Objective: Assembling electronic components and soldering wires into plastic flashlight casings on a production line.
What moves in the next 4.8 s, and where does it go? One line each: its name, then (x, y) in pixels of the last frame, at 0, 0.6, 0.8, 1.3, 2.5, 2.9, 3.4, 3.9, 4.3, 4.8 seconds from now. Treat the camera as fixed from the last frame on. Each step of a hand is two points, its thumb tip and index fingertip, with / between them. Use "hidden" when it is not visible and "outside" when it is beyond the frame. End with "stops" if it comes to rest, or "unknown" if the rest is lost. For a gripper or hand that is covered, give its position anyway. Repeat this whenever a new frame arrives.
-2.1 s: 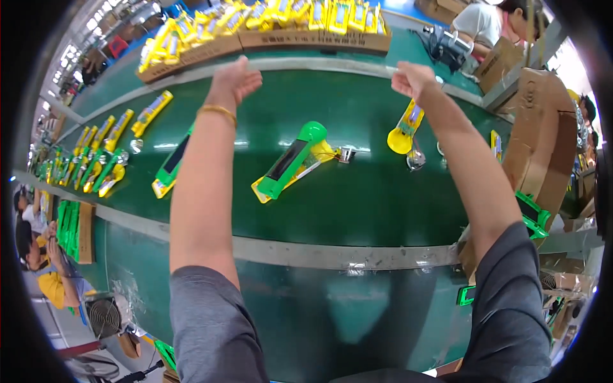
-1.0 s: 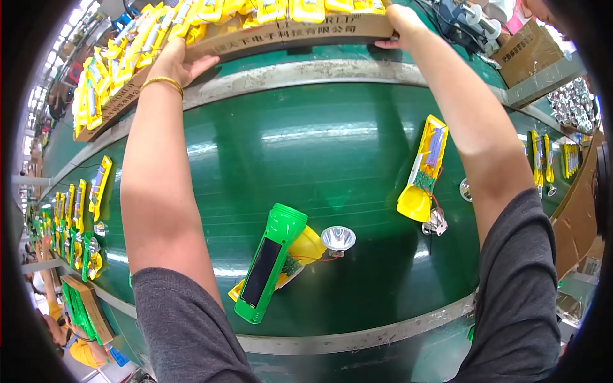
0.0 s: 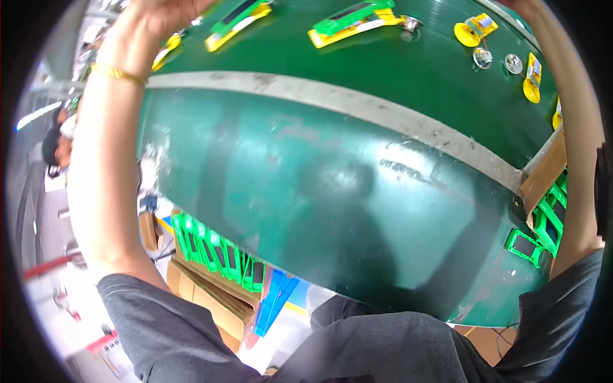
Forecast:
yellow flashlight casing with battery: hidden (212, 366) (212, 366) (212, 366) (144, 210) (467, 302) (458, 290) stops
yellow flashlight casing with battery: hidden hidden hidden hidden hidden hidden hidden (228, 185) (248, 192) (239, 226)
yellow flashlight casing with battery: hidden hidden hidden hidden hidden hidden hidden (258, 180) (269, 181) (267, 195)
left hand: outside (158, 207)/(182, 204) (163, 198)/(180, 193) (163, 176)/(175, 172) (148, 214)/(134, 191) (431, 293)/(453, 281) (428, 293)/(448, 286) (263, 217)/(205, 190) (273, 222)/(241, 194) (266, 237)/(224, 220)
right hand: outside (361, 177)/(352, 162) (334, 209)/(335, 196) (296, 252)/(327, 217) (541, 318)/(545, 311) (557, 327)/(558, 322) (559, 330)/(562, 321) (541, 363)/(544, 356) (537, 343)/(540, 332) (536, 339)/(539, 329)

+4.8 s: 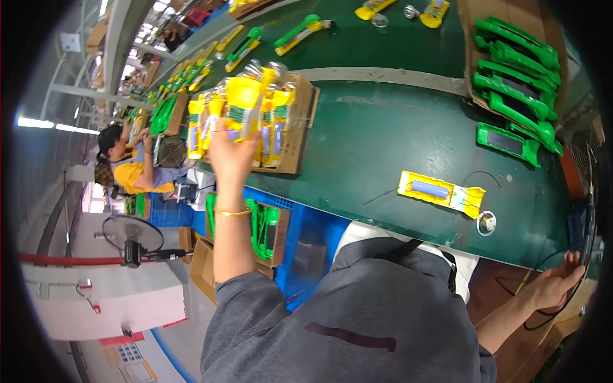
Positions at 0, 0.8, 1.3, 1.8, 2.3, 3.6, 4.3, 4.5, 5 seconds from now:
yellow flashlight casing with battery: (241, 107) (383, 119) stops
yellow flashlight casing with battery: (259, 101) (363, 87) (354, 100) stops
soldering iron with solder feed tube: (586, 230) (562, 243) (527, 222) (480, 184) (512, 234) (478, 248) (479, 244) (480, 245) (486, 202)
left hand: (259, 131)/(237, 120) (365, 109)/(344, 98) (373, 189)/(385, 162) (445, 201)/(449, 193) (438, 204)/(443, 201) (436, 206)/(437, 202) (435, 205)/(436, 202) (437, 204)/(438, 202) (440, 205)/(443, 197)
right hand: (579, 270)/(578, 255) (562, 281)/(561, 260) (544, 249)/(530, 215) (493, 198)/(484, 190) (520, 252)/(518, 239) (459, 264)/(471, 260) (458, 264)/(472, 258) (463, 265)/(476, 261) (479, 209)/(480, 200)

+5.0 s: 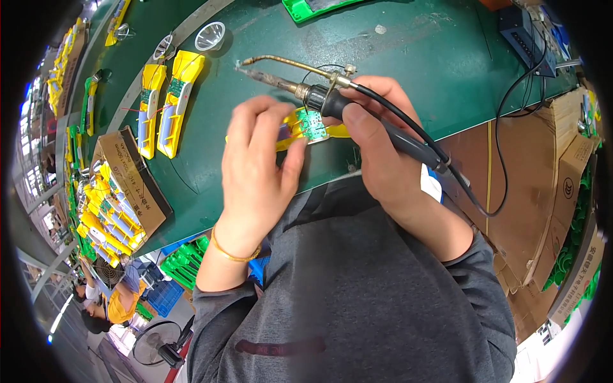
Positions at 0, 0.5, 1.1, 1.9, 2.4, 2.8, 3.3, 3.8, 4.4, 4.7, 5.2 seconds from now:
yellow flashlight casing with battery: (301, 127) (304, 123) (307, 146) stops
soldering iron with solder feed tube: (330, 101) (360, 85) (409, 135) (436, 123) (498, 104) (513, 109) (417, 33) (388, 76) (365, 94) (353, 101) (359, 98)
green flashlight casing with solar panel: (321, 7) (321, 7) (321, 7) (321, 7) (321, 7) (309, 68) (312, 80) (312, 100) (320, 100) stops
left hand: (296, 137)/(289, 127) (297, 158)/(299, 150) (303, 137)/(297, 137) (304, 134)/(295, 136) (308, 27)/(301, 8) (263, 105)/(267, 94) (281, 105)/(284, 90) (260, 127)/(262, 120) (265, 118)/(266, 113) stops
right hand: (348, 106)/(344, 89) (378, 93)/(371, 77) (422, 145)/(426, 127) (453, 125)/(446, 115) (519, 114)/(498, 89) (533, 125)/(511, 99) (446, 30)/(420, 27) (412, 69)/(399, 70) (377, 95)/(381, 85) (362, 106)/(367, 93) (366, 105)/(372, 95)

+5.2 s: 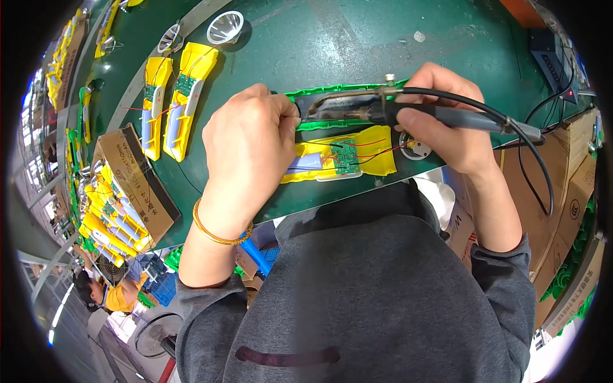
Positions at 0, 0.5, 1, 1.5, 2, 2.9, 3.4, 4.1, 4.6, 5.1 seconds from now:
yellow flashlight casing with battery: (330, 157) (330, 157) (330, 157) (330, 157) (330, 157) (330, 157) (330, 157) (330, 157) (330, 157) (328, 139)
soldering iron with solder feed tube: (391, 112) (419, 109) (438, 97) (423, 95) (484, 121) (442, 114) (469, 116) (484, 96) (485, 97) (493, 99)
green flashlight casing with solar panel: (340, 105) (340, 105) (340, 105) (340, 105) (340, 105) (340, 105) (340, 105) (360, 97) (357, 108) (330, 105)
left hand: (282, 120)/(282, 120) (282, 117)/(283, 121) (289, 121)/(287, 116) (376, 134)/(377, 130) (355, 121)/(358, 114) (356, 114)/(352, 116) (356, 114)/(351, 114) (364, 113)/(360, 111) (320, 124)/(318, 96) (272, 154)/(277, 91)
right hand: (398, 121)/(404, 110) (434, 116)/(439, 107) (460, 99)/(452, 97) (447, 90)/(436, 95) (510, 129)/(494, 114) (455, 122)/(459, 110) (478, 124)/(482, 113) (505, 102)/(489, 94) (505, 103)/(491, 94) (507, 104)/(497, 98)

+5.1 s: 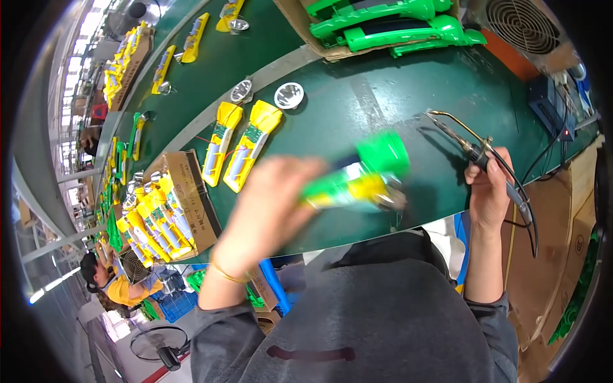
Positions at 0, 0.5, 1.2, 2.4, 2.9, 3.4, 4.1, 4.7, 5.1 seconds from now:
yellow flashlight casing with battery: (345, 193) (193, 74) (179, 104) stops
soldering iron with solder feed tube: (481, 158) (478, 165) (478, 167) (395, 179) (433, 193) (434, 224) (447, 217) (490, 192) (501, 185)
green flashlight casing with solar panel: (347, 169) (187, 68) (173, 89) stops
yellow flashlight casing with battery: (231, 13) (231, 13) (224, 17) (358, 201) (374, 196) stops
green flashlight casing with solar panel: (441, 43) (441, 43) (441, 43) (441, 43) (441, 43) (441, 43) (441, 43) (441, 43) (439, 30)
left hand: (304, 200)/(312, 156) (194, 97)/(180, 74) (214, 24)/(228, 12) (325, 205)/(328, 190) (358, 209)/(359, 205) (360, 207)/(357, 205) (358, 206)/(355, 204) (405, 71)/(410, 45) (430, 44)/(432, 42)
right hand: (492, 161)/(485, 156) (484, 167)/(483, 162) (485, 173)/(485, 166) (408, 190)/(405, 176) (445, 202)/(442, 190) (443, 233)/(453, 224) (453, 221)/(458, 214) (499, 197)/(496, 190) (505, 183)/(501, 180)

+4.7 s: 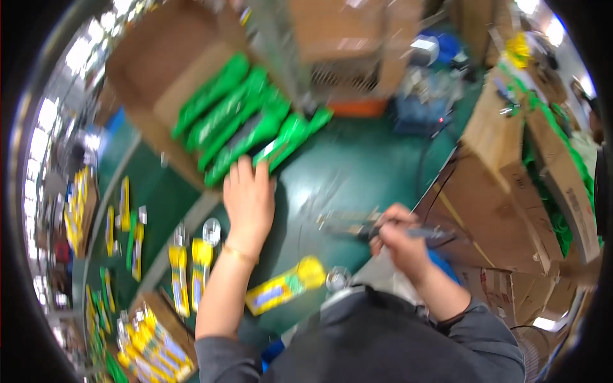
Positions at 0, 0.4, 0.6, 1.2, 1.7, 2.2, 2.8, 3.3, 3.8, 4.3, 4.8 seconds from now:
soldering iron with solder feed tube: (375, 231) (385, 218) (398, 219) (372, 209) (338, 213) (321, 218) (312, 249) (303, 262) (304, 261) (305, 257) (317, 249)
green flashlight casing with solar panel: (302, 134) (292, 132) (292, 133) (279, 253) (279, 254) (279, 254) (288, 265) (298, 261) stops
left hand: (272, 186)/(265, 168) (288, 148)/(289, 146) (282, 148)/(282, 149) (272, 257)/(270, 247) (290, 264)/(289, 254) (254, 273)/(251, 267) (264, 289)/(263, 290) (266, 285)/(266, 288) stops
right hand: (384, 230)/(383, 225) (385, 215)/(383, 214) (405, 217)/(401, 217) (391, 204)/(370, 199) (355, 206)/(336, 205) (333, 210)/(323, 214) (317, 247)/(319, 238) (312, 264)/(314, 255) (312, 263)/(314, 254) (314, 257)/(315, 249) (324, 248)/(326, 241)

